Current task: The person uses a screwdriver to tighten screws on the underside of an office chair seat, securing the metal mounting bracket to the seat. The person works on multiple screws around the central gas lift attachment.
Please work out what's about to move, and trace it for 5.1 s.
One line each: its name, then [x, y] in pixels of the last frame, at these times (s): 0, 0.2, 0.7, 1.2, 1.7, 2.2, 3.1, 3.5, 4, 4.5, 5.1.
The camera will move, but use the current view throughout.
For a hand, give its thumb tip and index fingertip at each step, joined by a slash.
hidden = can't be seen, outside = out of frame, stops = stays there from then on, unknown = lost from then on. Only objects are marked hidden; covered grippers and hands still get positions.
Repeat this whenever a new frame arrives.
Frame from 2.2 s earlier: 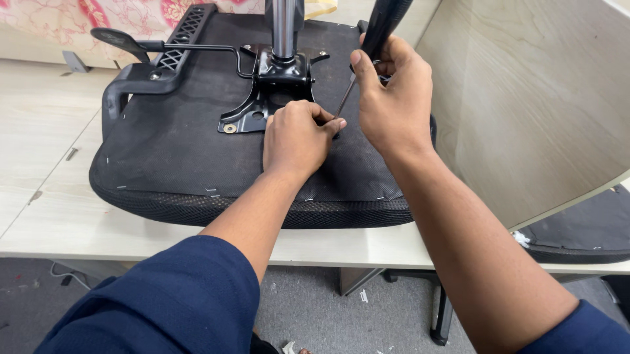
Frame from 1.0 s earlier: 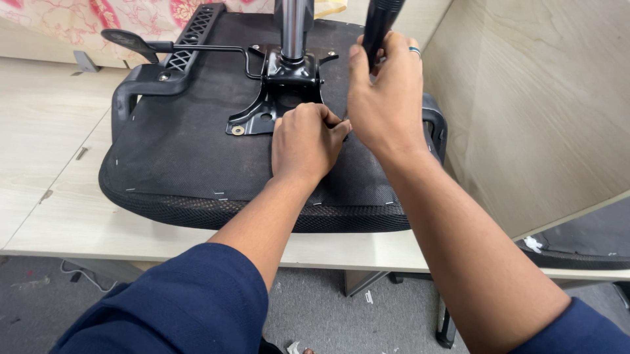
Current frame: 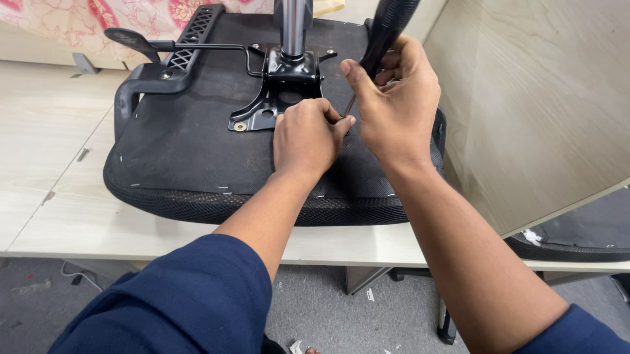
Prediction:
black-handled screwdriver: [375, 51] [372, 48] [382, 41] [387, 41] [377, 43] [373, 42] [377, 36] [383, 44] [375, 40] [354, 39] [359, 36]
left hand: [351, 121]/[339, 131] [350, 122]/[339, 119] [353, 117]/[345, 122] [350, 120]/[347, 119] [350, 123]/[339, 127] [352, 122]/[337, 129] [352, 118]/[345, 116] [353, 120]/[347, 117] [350, 119]/[346, 113] [350, 115]/[343, 114] [349, 118]/[343, 120]
right hand: [345, 60]/[368, 45] [351, 61]/[358, 45] [361, 43]/[362, 46] [368, 41]/[372, 53] [352, 36]/[372, 23] [358, 41]/[360, 33] [366, 49]/[364, 33] [358, 44]/[367, 38] [358, 51]/[364, 38] [343, 52]/[351, 42] [346, 50]/[356, 36]

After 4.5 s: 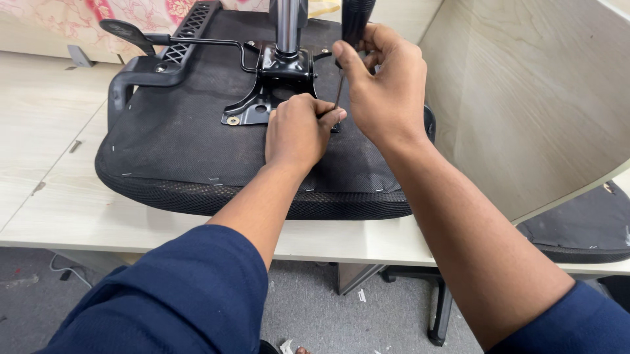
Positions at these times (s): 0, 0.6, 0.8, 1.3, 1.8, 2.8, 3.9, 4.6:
black-handled screwdriver: [350, 36] [356, 34] [359, 33] [341, 32] [357, 28] [339, 22] [361, 38] [361, 40]
left hand: [344, 112]/[337, 111] [343, 114]/[337, 117] [343, 114]/[335, 117] [344, 114]/[334, 119] [344, 115]/[331, 124] [335, 111]/[327, 118] [339, 123]/[324, 128] [342, 123]/[325, 134]
right hand: [340, 48]/[348, 39] [343, 47]/[353, 33] [338, 46]/[358, 36] [323, 47]/[346, 41] [343, 44]/[345, 47] [319, 37]/[328, 21] [341, 52]/[349, 41] [343, 53]/[345, 44]

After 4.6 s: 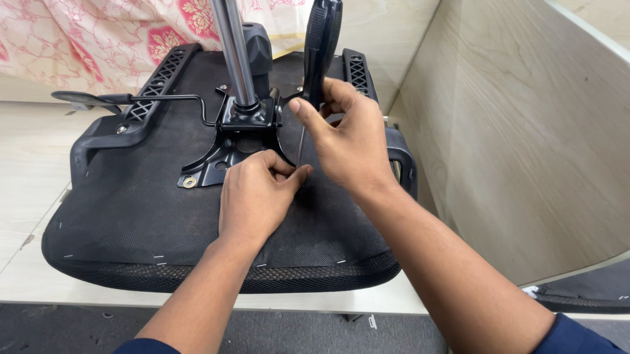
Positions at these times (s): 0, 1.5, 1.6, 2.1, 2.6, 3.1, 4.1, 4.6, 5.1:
black-handled screwdriver: [313, 87] [300, 86] [310, 87] [310, 89] [311, 86] [307, 86] [306, 89] [291, 86] [305, 87]
right hand: [292, 105]/[298, 90] [285, 105]/[289, 76] [299, 105]/[303, 79] [286, 102]/[296, 88] [292, 92]/[293, 89] [285, 100]/[300, 82] [282, 101]/[287, 94] [276, 106]/[285, 88] [284, 94]/[292, 91]

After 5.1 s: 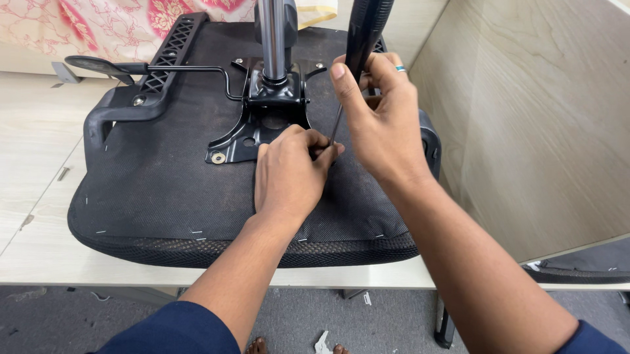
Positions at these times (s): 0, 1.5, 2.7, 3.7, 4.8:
black-handled screwdriver: [354, 63] [347, 58] [369, 65] [343, 67] [346, 61]
right hand: [335, 68]/[336, 67] [328, 73]/[337, 61] [348, 73]/[355, 63] [322, 81]/[336, 55] [328, 76]/[336, 55]

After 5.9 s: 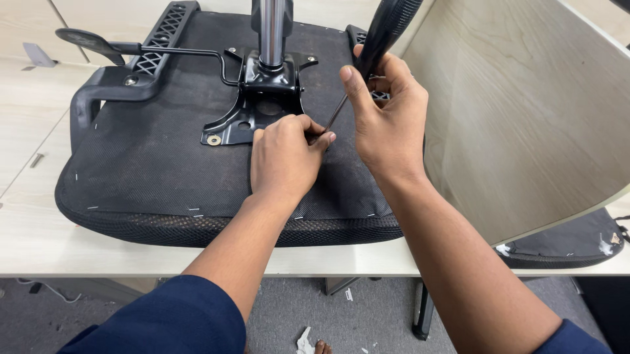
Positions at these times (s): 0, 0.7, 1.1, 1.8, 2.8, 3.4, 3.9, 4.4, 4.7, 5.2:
black-handled screwdriver: [366, 61] [354, 53] [343, 42] [346, 48] [348, 53] [366, 95] [341, 106] stops
right hand: [343, 71]/[355, 56] [333, 63]/[342, 46] [331, 58]/[328, 45] [336, 58]/[330, 48] [340, 57]/[338, 45] [367, 90]/[354, 103] [340, 109]/[342, 112] [339, 114]/[340, 114] stops

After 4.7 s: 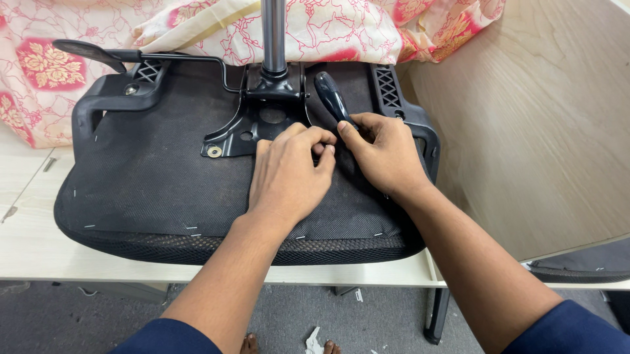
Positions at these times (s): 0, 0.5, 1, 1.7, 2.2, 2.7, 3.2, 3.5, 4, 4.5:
black-handled screwdriver: [343, 118] [341, 119] [340, 118] [341, 122] [343, 123] [340, 125] [322, 136] [289, 150] [266, 144] [220, 155]
small silver screw: [325, 147] [328, 149] [326, 148] [328, 154] [329, 159] [316, 159] [276, 156] [243, 151] [217, 147] [192, 161]
left hand: [333, 150]/[333, 146] [337, 155]/[326, 152] [333, 156]/[325, 149] [339, 152]/[322, 143] [343, 159]/[317, 170] [328, 157]/[304, 169] [283, 163]/[280, 168] [245, 161]/[253, 160] [205, 151]/[229, 140] [188, 169]/[204, 167]
right hand: [341, 124]/[344, 122] [341, 126]/[344, 127] [340, 127]/[343, 123] [337, 130]/[341, 126] [340, 133]/[344, 128] [343, 131]/[342, 132] [321, 135]/[335, 172] [261, 145]/[287, 172] [236, 140]/[247, 161] [197, 162]/[203, 171]

